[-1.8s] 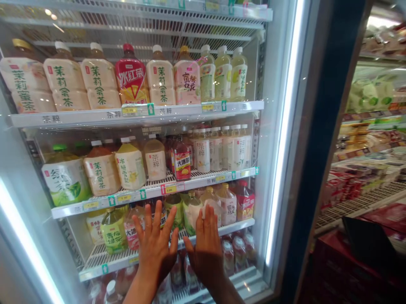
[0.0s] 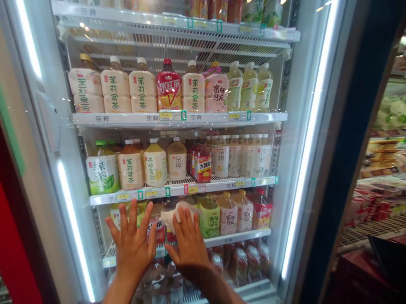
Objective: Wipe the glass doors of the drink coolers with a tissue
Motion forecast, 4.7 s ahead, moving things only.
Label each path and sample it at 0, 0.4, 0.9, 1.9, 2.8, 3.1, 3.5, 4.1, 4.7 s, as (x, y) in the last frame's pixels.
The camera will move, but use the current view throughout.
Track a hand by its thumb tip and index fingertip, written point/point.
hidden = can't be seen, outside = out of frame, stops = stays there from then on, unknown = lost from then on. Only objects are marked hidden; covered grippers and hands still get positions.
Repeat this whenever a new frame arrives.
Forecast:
white tissue: (178, 215) (164, 200) (158, 218) (201, 212) (229, 201) (228, 214) (205, 223) (173, 207) (172, 239)
left hand: (155, 224)/(151, 206) (131, 230)/(128, 210) (125, 234)/(121, 214) (167, 227)/(168, 208) (193, 234)/(199, 218) (194, 235)/(199, 218) (174, 238)/(176, 221) (147, 247)/(144, 228) (146, 251)/(144, 231)
right hand: (169, 235)/(177, 210) (151, 229)/(159, 203) (146, 243)/(149, 219) (187, 233)/(200, 211) (213, 224)/(228, 206) (212, 234)/(226, 215) (190, 242)/(204, 221) (158, 238)/(170, 213) (161, 261)/(168, 236)

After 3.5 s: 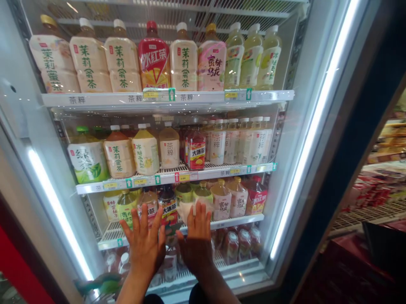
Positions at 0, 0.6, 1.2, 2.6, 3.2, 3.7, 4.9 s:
white tissue: (193, 211) (160, 196) (159, 226) (232, 199) (199, 171) (166, 124) (191, 91)
left hand: (161, 225)/(161, 210) (133, 234)/(126, 218) (132, 238)/(127, 220) (200, 213)/(205, 196) (150, 194)/(151, 174) unknown
right hand: (177, 230)/(190, 209) (145, 226)/(155, 202) (148, 247)/(154, 224) (217, 214)/(233, 194) (189, 196)/(191, 166) (157, 173)/(151, 137) (181, 138)/(180, 95)

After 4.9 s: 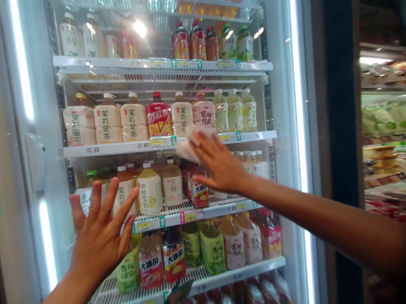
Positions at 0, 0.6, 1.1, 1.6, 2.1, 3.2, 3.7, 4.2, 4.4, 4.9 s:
white tissue: (193, 144) (202, 121) (226, 56) (204, 13) (172, 1) (202, 28) (209, 50) (211, 22) (210, 30) (197, 55)
right hand: (188, 182)/(184, 147) (207, 135)/(195, 120) (218, 78)/(222, 39) (180, 39)/outside (155, 32)/outside (196, 49)/(207, 9) (199, 68)/(212, 37) (189, 47)/(207, 11) (193, 54)/(208, 19) (183, 70)/(195, 43)

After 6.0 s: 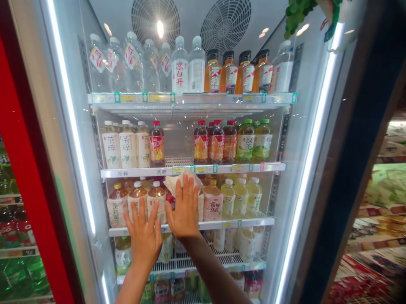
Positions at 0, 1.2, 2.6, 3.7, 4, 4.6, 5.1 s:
white tissue: (181, 182) (262, 171) (163, 161) (246, 159) (236, 187) (233, 187) (209, 213)
left hand: (157, 219)/(157, 202) (211, 202)/(221, 186) (148, 182)/(146, 163) (222, 182)/(237, 163) (223, 195)/(234, 177) (190, 217)/(198, 202) (172, 221)/(175, 204)
right hand: (169, 205)/(179, 186) (239, 191)/(261, 175) (163, 190)/(158, 156) (234, 185)/(250, 156) (226, 205)/(241, 178) (215, 210)/(235, 194) (191, 223)/(204, 204)

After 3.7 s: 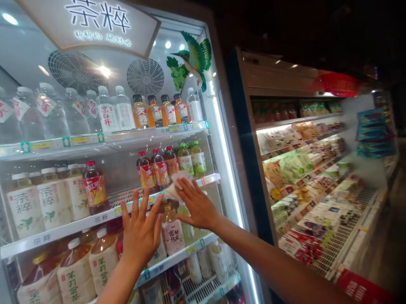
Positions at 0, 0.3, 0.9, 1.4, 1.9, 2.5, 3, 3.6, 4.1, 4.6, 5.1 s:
white tissue: (178, 185) (177, 214) (177, 215) (157, 254) (130, 269) (129, 243) (160, 252) (207, 220) (181, 238) (130, 231) (77, 196)
left hand: (160, 215)/(162, 195) (165, 228)/(167, 208) (139, 268)/(140, 248) (116, 285)/(112, 261) outside/(86, 281) (99, 301)/(90, 277) (123, 278)/(115, 258) (142, 262)/(132, 244) (143, 265)/(134, 244) (91, 275)/(76, 253) (47, 282)/(29, 258)
right hand: (176, 213)/(179, 183) (173, 237)/(179, 205) (165, 246)/(177, 222) (140, 276)/(149, 245) (116, 295)/(124, 262) (126, 275)/(124, 251) (150, 267)/(155, 243) (193, 241)/(204, 224) (172, 258)/(184, 229) (116, 272)/(117, 237) (59, 251)/(62, 210)

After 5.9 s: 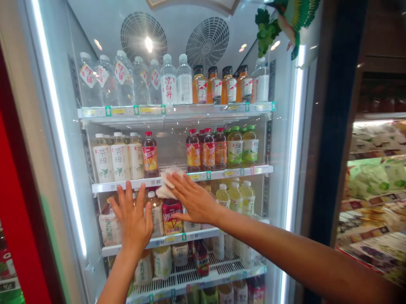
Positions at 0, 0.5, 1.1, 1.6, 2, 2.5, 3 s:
white tissue: (168, 183) (248, 159) (191, 186) (195, 176) (192, 176) (194, 175) (173, 197)
left hand: (148, 204)/(143, 185) (190, 197)/(194, 178) (158, 211)/(160, 193) (133, 213)/(134, 193) (116, 224)/(124, 205) (115, 225)/(123, 206) (83, 248)/(84, 223)
right hand: (173, 206)/(168, 174) (224, 182)/(243, 158) (185, 212)/(191, 182) (176, 196)/(188, 175) (177, 196)/(188, 175) (178, 194)/(189, 174) (168, 218)/(172, 190)

